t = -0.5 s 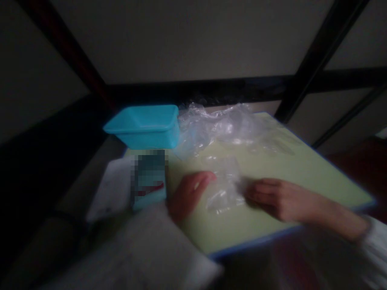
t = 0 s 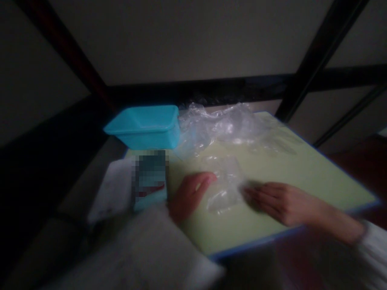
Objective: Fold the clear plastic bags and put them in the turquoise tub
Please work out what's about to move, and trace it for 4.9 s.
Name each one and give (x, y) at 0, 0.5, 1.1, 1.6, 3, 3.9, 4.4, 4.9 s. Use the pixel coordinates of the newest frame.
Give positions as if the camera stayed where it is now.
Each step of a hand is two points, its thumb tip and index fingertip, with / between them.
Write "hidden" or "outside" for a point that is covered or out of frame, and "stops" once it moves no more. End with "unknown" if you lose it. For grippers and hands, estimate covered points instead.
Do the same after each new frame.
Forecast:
folded clear plastic bag: (225, 185) (226, 186) (225, 185) (223, 175) (214, 166) (216, 176) (220, 178) (215, 179)
left hand: (211, 178)/(217, 182) (212, 179)/(218, 183) (211, 178)/(217, 181) (201, 172)/(204, 177) (200, 174)/(198, 164) (206, 175)/(207, 164) (236, 194)/(220, 169) (220, 195)/(207, 171)
right hand: (262, 207)/(249, 204) (267, 205)/(247, 201) (255, 186)/(240, 183) (249, 179)/(241, 180) (232, 169)/(227, 153) (223, 193)/(219, 163) stops

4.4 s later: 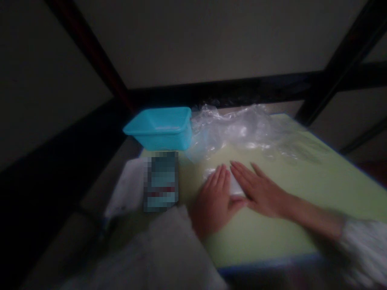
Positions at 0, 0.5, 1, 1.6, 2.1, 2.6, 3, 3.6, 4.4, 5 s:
folded clear plastic bag: (231, 183) (226, 184) (232, 181) (228, 182) (223, 176) (221, 175) (222, 176) (225, 178) (225, 181) (222, 175)
left hand: (247, 203)/(231, 174) (230, 202)/(217, 175) (223, 202)/(219, 173) (209, 188)/(220, 169) (234, 219)/(240, 186) (236, 224)/(241, 191) (237, 227)/(245, 196) (234, 216)/(234, 181) (223, 196)/(216, 172) (228, 209)/(238, 190)
right hand: (234, 203)/(230, 169) (233, 200)/(229, 169) (248, 167)/(239, 157) (252, 187)/(250, 183) (252, 186)/(254, 193) (252, 185)/(251, 193) (255, 186)/(246, 191) (254, 189)/(248, 193) (249, 191)/(252, 195) (248, 194)/(252, 197)

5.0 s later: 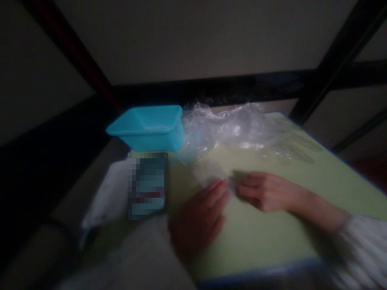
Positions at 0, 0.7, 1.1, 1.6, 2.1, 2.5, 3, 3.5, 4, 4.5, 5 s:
folded clear plastic bag: (215, 177) (217, 180) (220, 182) (222, 184) (223, 185) (221, 179) stops
left hand: (221, 213)/(231, 193) (221, 217)/(227, 196) (219, 205)/(226, 196) (218, 205)/(228, 199) (212, 194)/(214, 203) (210, 190)/(211, 195) (209, 188)/(207, 189) (207, 184)/(204, 180) (227, 208)/(221, 178) (232, 213)/(221, 177) unknown
right hand: (241, 197)/(246, 200) (242, 200)/(239, 199) (243, 204)/(242, 204) (240, 197)/(234, 198) (236, 186)/(240, 189) (232, 172)/(231, 159) (227, 198)/(216, 177) (225, 207)/(216, 173) (225, 198)/(215, 171) stops

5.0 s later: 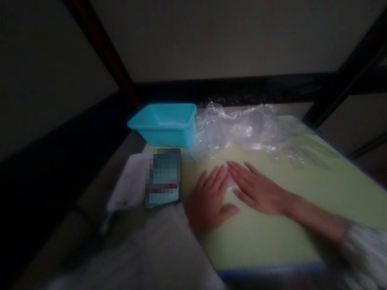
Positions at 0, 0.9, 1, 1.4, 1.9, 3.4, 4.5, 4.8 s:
right hand: (234, 193)/(226, 169) (233, 198)/(227, 169) (233, 198)/(227, 169) (233, 199)/(227, 170) (239, 195)/(231, 166) (243, 171)/(246, 176) (242, 176)/(247, 163) (244, 178)/(244, 168)

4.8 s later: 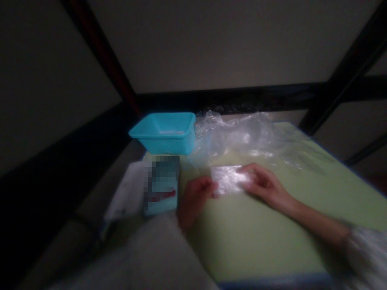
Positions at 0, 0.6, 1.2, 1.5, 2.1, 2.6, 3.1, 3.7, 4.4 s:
folded clear plastic bag: (229, 180) (232, 183) (234, 185) (234, 186) (231, 191) (229, 194) (230, 195) (227, 193) (224, 190)
left hand: (218, 184)/(218, 192) (221, 187)/(219, 194) (224, 189)/(223, 197) (224, 190)/(223, 197) (235, 202)/(239, 197) (236, 202)/(239, 192) (236, 203)/(232, 207) (233, 199)/(233, 197) (233, 194)/(233, 186)
right hand: (242, 185)/(242, 175) (242, 195)/(242, 182) (240, 199)/(234, 184) (240, 202)/(230, 188) (244, 223)/(224, 190) (247, 229)/(228, 188) (256, 227)/(233, 178) (256, 229)/(233, 180) (251, 197)/(234, 176)

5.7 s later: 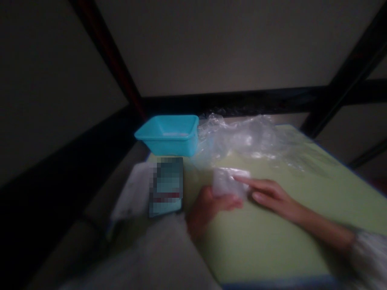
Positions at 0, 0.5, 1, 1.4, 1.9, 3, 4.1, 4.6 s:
folded clear plastic bag: (231, 184) (240, 175) (236, 181) (237, 185) (237, 184) (227, 185) (288, 146) (264, 160)
turquoise plastic tub: (170, 135) (170, 135) (170, 135) (170, 135) (170, 135) (170, 136) (229, 159) (240, 171)
left hand: (238, 196)/(239, 195) (228, 190)/(219, 167) (224, 186)/(226, 180) (227, 190)/(227, 179) (226, 187)/(228, 179) (186, 143)/(187, 140) (229, 199)/(234, 204) (228, 210)/(240, 216)
right hand: (250, 198)/(234, 179) (250, 180)/(245, 171) (244, 186)/(239, 178) (244, 189)/(239, 179) (244, 187)/(238, 179) (232, 189)/(228, 182) (289, 148)/(291, 140) (270, 159)/(265, 141)

